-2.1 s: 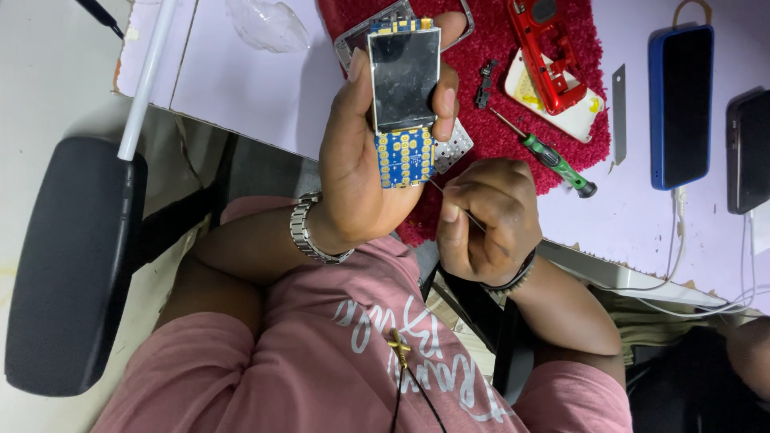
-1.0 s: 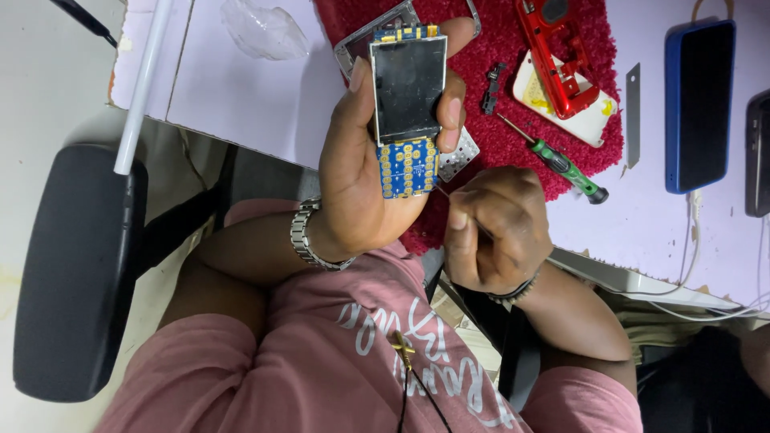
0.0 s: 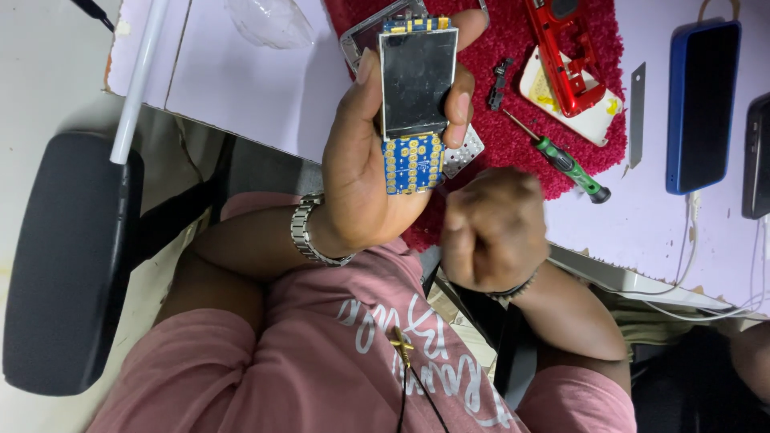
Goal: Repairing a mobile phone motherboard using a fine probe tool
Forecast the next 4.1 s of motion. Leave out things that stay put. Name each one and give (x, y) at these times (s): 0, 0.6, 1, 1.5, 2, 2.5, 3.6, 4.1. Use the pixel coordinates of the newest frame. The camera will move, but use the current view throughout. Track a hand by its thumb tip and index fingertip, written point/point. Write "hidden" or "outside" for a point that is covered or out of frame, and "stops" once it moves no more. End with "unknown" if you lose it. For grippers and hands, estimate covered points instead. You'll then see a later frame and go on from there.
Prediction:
right hand: (456, 216)/(452, 218) (469, 207)/(471, 201) (470, 207)/(471, 198) (465, 213)/(465, 201) (469, 214)/(468, 204) (466, 207)/(468, 207) (453, 202)/(470, 206) (449, 206)/(452, 195)

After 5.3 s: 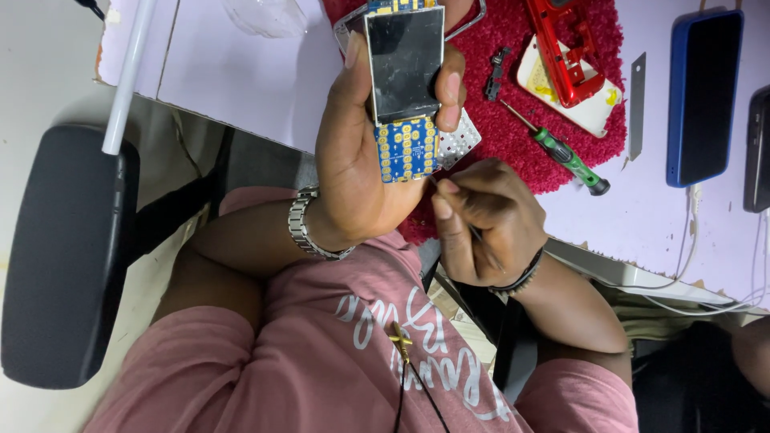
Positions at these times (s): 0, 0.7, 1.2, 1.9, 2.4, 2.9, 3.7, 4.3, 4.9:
left hand: (357, 46)/(452, 24) (357, 49)/(454, 21) (355, 46)/(455, 21) (354, 49)/(459, 19) (356, 48)/(463, 19) (355, 47)/(462, 15) (360, 47)/(450, 48) (360, 42)/(455, 28) (367, 44)/(452, 37)

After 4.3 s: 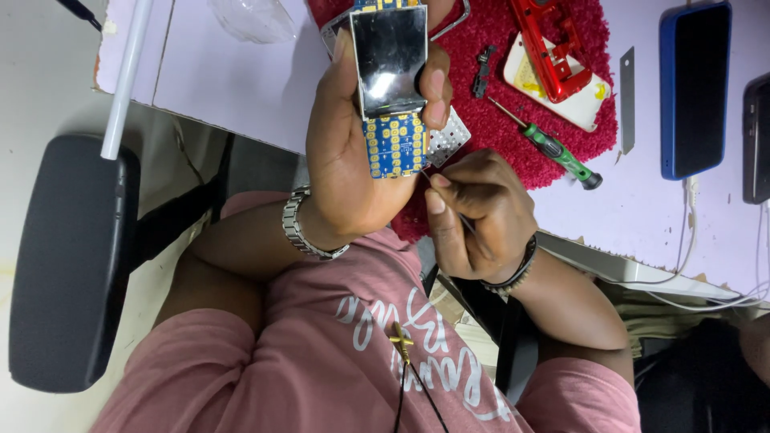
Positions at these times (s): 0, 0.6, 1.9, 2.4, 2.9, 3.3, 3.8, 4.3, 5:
blue phone motherboard with screen: (392, 87) (392, 85) (394, 89) (396, 93) (407, 97) (414, 97) (416, 95) (411, 96) (407, 94)
thin metal probe tool: (458, 213) (455, 216) (461, 221) (450, 208) (505, 188) (489, 178) (486, 179) (485, 180) (482, 173)
left hand: (342, 42)/(436, 26) (349, 44)/(432, 35) (343, 42)/(441, 33) (343, 48)/(455, 13) (359, 47)/(473, 27) (371, 46)/(481, 27) (375, 41)/(481, 24) (371, 39)/(477, 22) (365, 37)/(472, 18)
right hand: (438, 196)/(441, 191) (431, 196)/(435, 191) (445, 197)/(446, 183) (427, 177)/(438, 184) (469, 168)/(486, 172) (453, 161)/(474, 170) (450, 166)/(479, 183) (446, 169)/(471, 185) (438, 174)/(472, 184)

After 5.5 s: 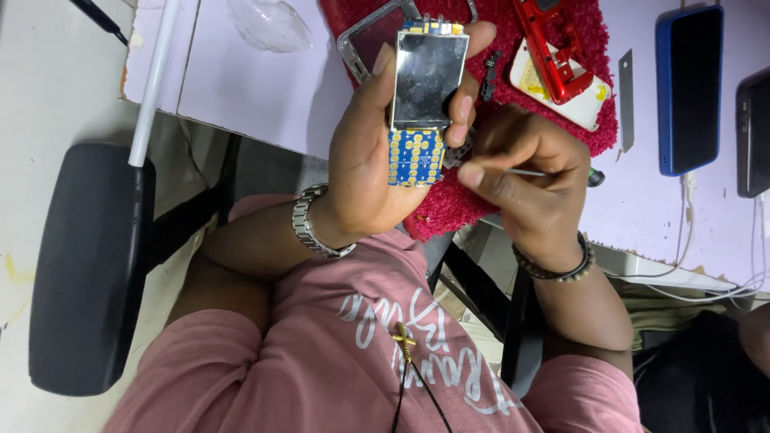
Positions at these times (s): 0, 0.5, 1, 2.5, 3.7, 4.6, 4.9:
blue phone motherboard with screen: (425, 102) (421, 105) (445, 106) (479, 107) (467, 67) (504, 112) (506, 118)
thin metal probe tool: (500, 168) (560, 166) (516, 168) (563, 152) (581, 161) (615, 221) (594, 237)
left hand: (384, 53)/(485, 29) (381, 56)/(483, 32) (418, 100)/(448, 16) (468, 166)/(460, 168) (483, 94)/(511, 27) (491, 127)/(542, 101) (488, 141)/(531, 113)
right hand: (460, 170)/(492, 178) (552, 162)/(555, 146) (427, 206)/(478, 161) (532, 177)/(544, 141) (557, 152)/(564, 127) (576, 201)/(622, 212) (581, 217)/(618, 237)

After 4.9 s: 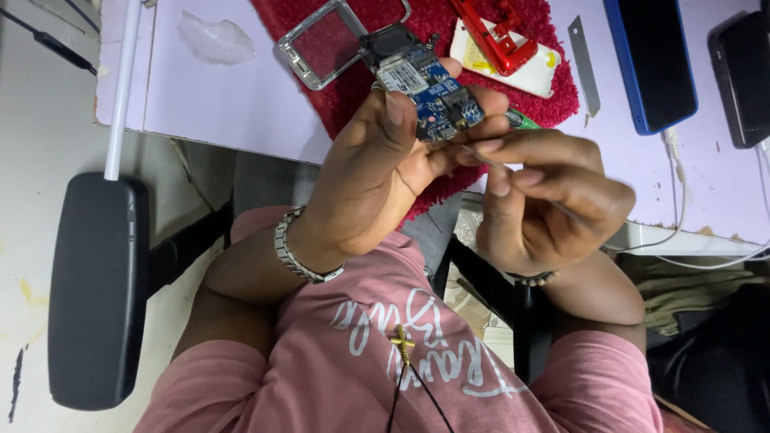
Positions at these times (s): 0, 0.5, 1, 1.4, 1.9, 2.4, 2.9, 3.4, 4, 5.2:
thin metal probe tool: (522, 184) (535, 193) (538, 193) (559, 183) (535, 195) (518, 196) (533, 180) (520, 178) (529, 190) (528, 181)
left hand: (400, 106)/(450, 78) (414, 121)/(454, 98) (412, 140)/(457, 61) (407, 132)/(463, 64) (415, 130)/(477, 75) (409, 131)/(467, 66) (405, 118)/(467, 61) (405, 130)/(456, 60) (404, 123)/(460, 74) (405, 110)/(466, 100)
right hand: (508, 168)/(542, 179) (502, 171)/(525, 180) (510, 178)/(509, 175) (530, 174)/(523, 166) (505, 171)/(504, 166) (483, 176)/(489, 166) (500, 168)/(498, 156) (488, 168)/(487, 161) (494, 172)/(497, 161) (497, 166)/(498, 155)

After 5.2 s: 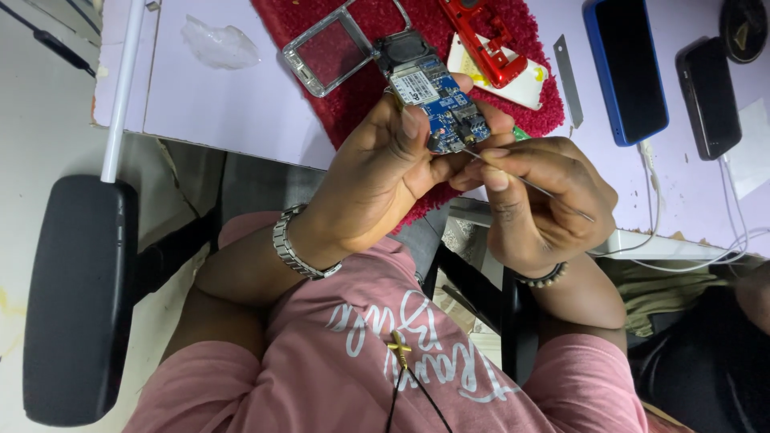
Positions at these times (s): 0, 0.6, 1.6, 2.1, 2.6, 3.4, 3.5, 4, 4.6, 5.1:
blue phone motherboard with screen: (430, 94) (429, 96) (432, 95) (430, 91) (433, 97) (406, 96) (404, 93) (420, 98) (407, 88) (367, 77)
thin metal probe tool: (529, 184) (517, 197) (534, 187) (531, 175) (535, 186) (498, 152) (501, 152) (532, 173) (531, 163) (540, 159)
left hand: (418, 114)/(471, 106) (418, 126)/(460, 94) (419, 125)/(466, 94) (427, 129)/(457, 78) (419, 135)/(456, 81) (414, 156)/(432, 61) (405, 148)/(434, 62) (408, 145)/(452, 72) (396, 144)/(442, 60) (358, 146)/(407, 33)
right hand: (500, 169)/(500, 159) (494, 179)/(491, 168) (503, 174)/(500, 161) (498, 160)/(495, 154) (503, 173)/(501, 165) (484, 161)/(472, 158) (481, 162)/(469, 161) (497, 176)/(493, 165) (507, 170)/(504, 163) (506, 160)/(510, 151)

